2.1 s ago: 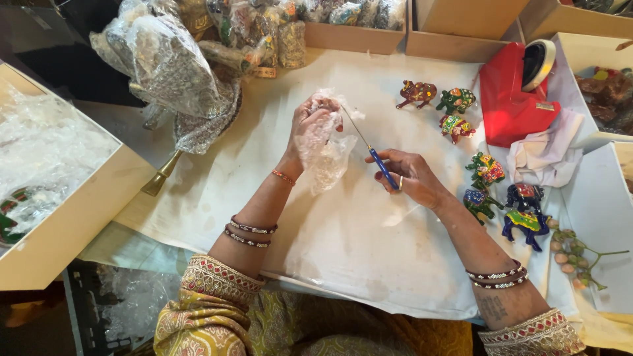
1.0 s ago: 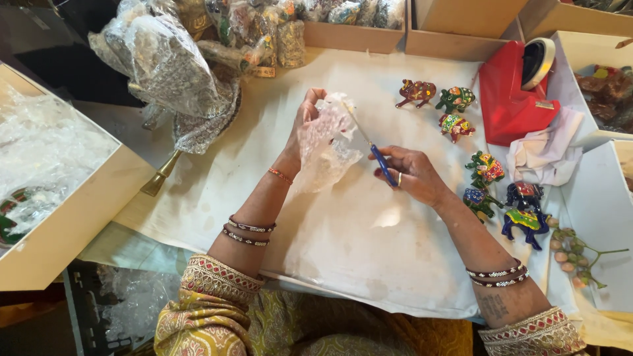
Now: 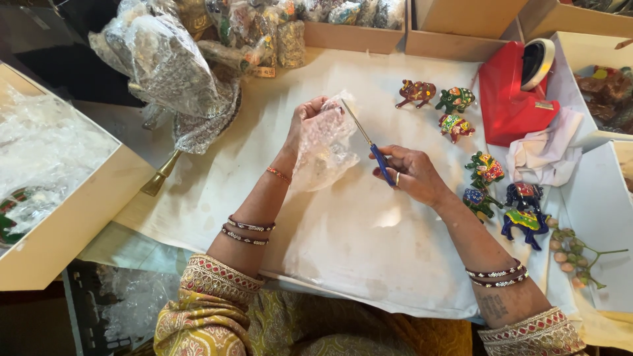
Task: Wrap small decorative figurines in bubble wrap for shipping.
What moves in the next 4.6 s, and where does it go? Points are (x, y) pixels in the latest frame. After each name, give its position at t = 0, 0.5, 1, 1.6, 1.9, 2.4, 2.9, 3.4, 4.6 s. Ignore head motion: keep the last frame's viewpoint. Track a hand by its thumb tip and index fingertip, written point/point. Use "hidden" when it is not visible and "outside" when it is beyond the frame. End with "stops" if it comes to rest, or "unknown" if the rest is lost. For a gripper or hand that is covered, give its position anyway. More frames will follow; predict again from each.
blue-handled scissors: (373, 148) (372, 150) (373, 148) (371, 150) (372, 149) (382, 136) (388, 136) (375, 145) (397, 151)
clear bubble wrap sheet: (325, 146) (327, 153) (327, 158) (327, 161) (324, 166) (338, 159) (343, 187) (343, 187) (349, 170)
left hand: (325, 106)/(326, 107) (341, 112)/(340, 114) (345, 120)/(349, 123) (338, 110)/(358, 105) (349, 125)/(366, 118) (343, 118)/(345, 94) (355, 131)/(359, 109) (367, 137)/(368, 139) (356, 130)/(354, 104)
right hand: (382, 171)/(373, 155) (382, 176)/(371, 160) (382, 174)/(372, 159) (381, 176)/(370, 161) (381, 175)/(370, 159) (387, 161)/(378, 145) (393, 156)/(408, 135) (376, 170)/(378, 149) (396, 142)/(403, 138)

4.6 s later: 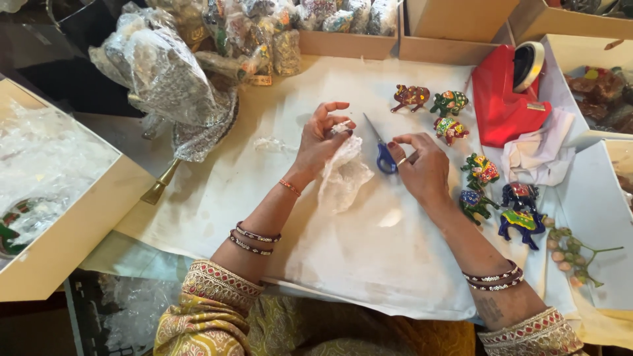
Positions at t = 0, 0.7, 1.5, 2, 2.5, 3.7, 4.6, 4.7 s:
blue-handled scissors: (382, 148) (382, 148) (382, 148) (382, 148) (371, 139) (272, 111) stops
clear bubble wrap sheet: (343, 173) (369, 165) (376, 151) (370, 154) (384, 152) (393, 147) (381, 138) (385, 133)
thin clear plastic scrap: (273, 145) (264, 133) (255, 120) (263, 106) stops
left hand: (350, 134)/(348, 109) (327, 146)/(338, 135) (301, 101)/(300, 89) (368, 155)/(367, 137) (378, 145)/(383, 123) (373, 161)/(370, 135) (365, 135)/(356, 116) (364, 132)/(354, 115)
right hand: (390, 145)/(397, 141) (385, 162)/(381, 150) (402, 151)/(394, 142) (387, 155)/(396, 143) (392, 153)/(395, 138) (397, 145)/(402, 134) (390, 148)/(398, 139) (389, 146)/(396, 140)

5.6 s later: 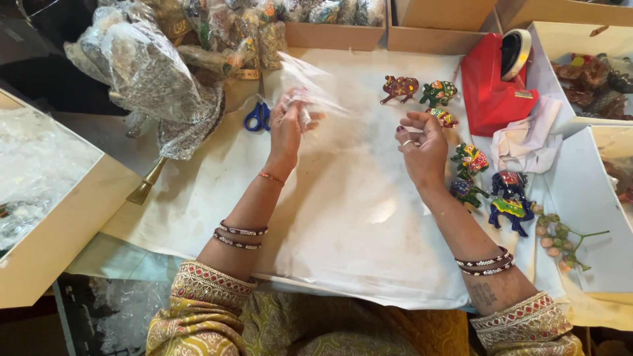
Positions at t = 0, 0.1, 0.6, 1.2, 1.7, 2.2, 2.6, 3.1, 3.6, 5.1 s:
clear bubble wrap sheet: (309, 91) (283, 76) (351, 127) (357, 139) (345, 136) (351, 138) (358, 135) (348, 137) (372, 135) (372, 135)
left hand: (297, 99)/(305, 88) (289, 98)/(293, 78) (353, 170)/(374, 159) (338, 137)/(325, 123) (317, 125)/(308, 105) (338, 125)/(320, 95) (336, 131)/(330, 124) (306, 118)/(298, 98) (363, 169)/(362, 138) (366, 182)/(372, 148)
right hand: (400, 130)/(408, 115) (396, 130)/(405, 116) (381, 144)/(376, 133) (355, 174)/(369, 134) (354, 177)/(371, 129) (354, 176)/(371, 130) (358, 171)/(374, 130) (358, 170)/(374, 132) (367, 173)/(372, 135) (587, 59)/(599, 55)

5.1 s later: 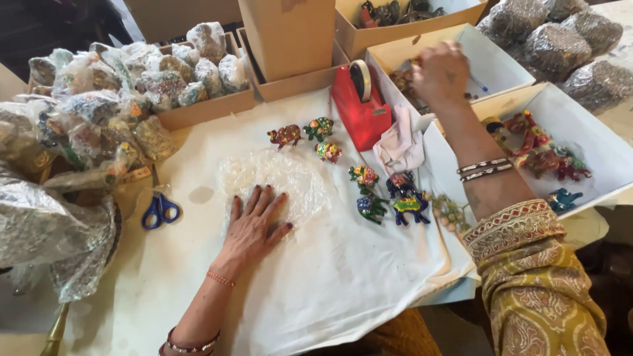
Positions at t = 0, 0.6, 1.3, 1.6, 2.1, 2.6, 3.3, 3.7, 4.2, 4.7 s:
copper deity figurine: hidden hidden hidden hidden (437, 73) (449, 53) (430, 78) (432, 80) (460, 42) (321, 125)
right hand: (415, 67)/(421, 62) (467, 78)/(469, 68) (431, 94)/(429, 94) (428, 92)/(428, 92) (432, 89)/(432, 92) (466, 44)/(467, 47) (443, 82)/(444, 67) (445, 77)/(449, 69) (474, 33)/(473, 36) (334, 108)/(333, 103)

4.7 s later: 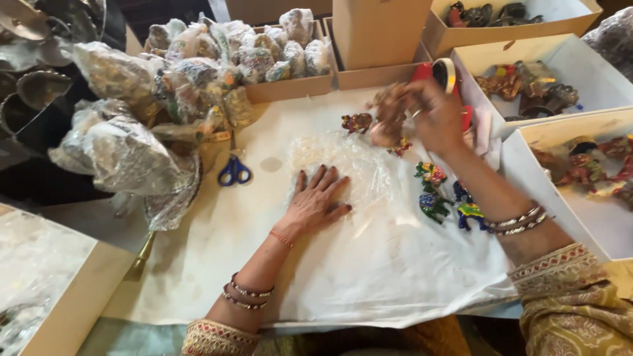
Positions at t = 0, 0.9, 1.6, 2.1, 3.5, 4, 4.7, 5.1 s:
clear bubble wrap sheet: (341, 171) (341, 171) (341, 171) (341, 171) (323, 185) (323, 188) (322, 189) (329, 190)
copper deity figurine: (390, 114) (354, 170) (344, 178) (319, 149) (349, 173) (334, 181) (332, 185) (333, 187)
left hand: (348, 211)/(345, 179) (339, 191)/(326, 148) (337, 178)/(338, 168) (308, 159)/(305, 155) (321, 187)/(320, 188) (305, 163)/(274, 137) (306, 163)/(308, 152) (313, 167)/(319, 159)
right hand: (407, 99)/(406, 94) (364, 157)/(362, 153) (355, 175)/(356, 151) (358, 166)/(347, 160) (357, 166)/(356, 150) (346, 179)/(340, 162) (342, 180)/(338, 172) (342, 182)/(337, 174)

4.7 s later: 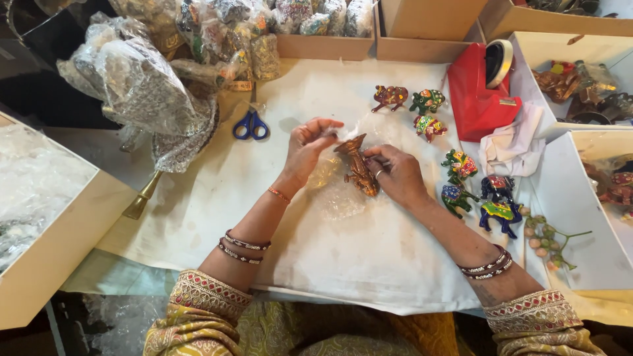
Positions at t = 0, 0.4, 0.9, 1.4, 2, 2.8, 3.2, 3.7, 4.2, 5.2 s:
clear bubble wrap sheet: (346, 168) (355, 170) (357, 170) (364, 171) (361, 173) (354, 174) (351, 174) (362, 171) (356, 174) (344, 169)
left hand: (336, 137)/(341, 126) (345, 143)/(352, 135) (348, 155)/(357, 145) (345, 156)/(351, 130) (348, 159)/(348, 121) (348, 157)/(346, 120) (346, 150)/(351, 136) (347, 145)/(351, 136) (354, 152)/(349, 122) (333, 131)/(338, 133)
right hand: (370, 162)/(367, 153) (371, 164)/(367, 155) (372, 164)/(369, 154) (398, 141)/(405, 128) (388, 154)/(398, 137) (357, 173)/(359, 165) (357, 173)/(357, 164) (395, 137)/(396, 130) (370, 160)/(369, 153) (360, 170)/(363, 161)

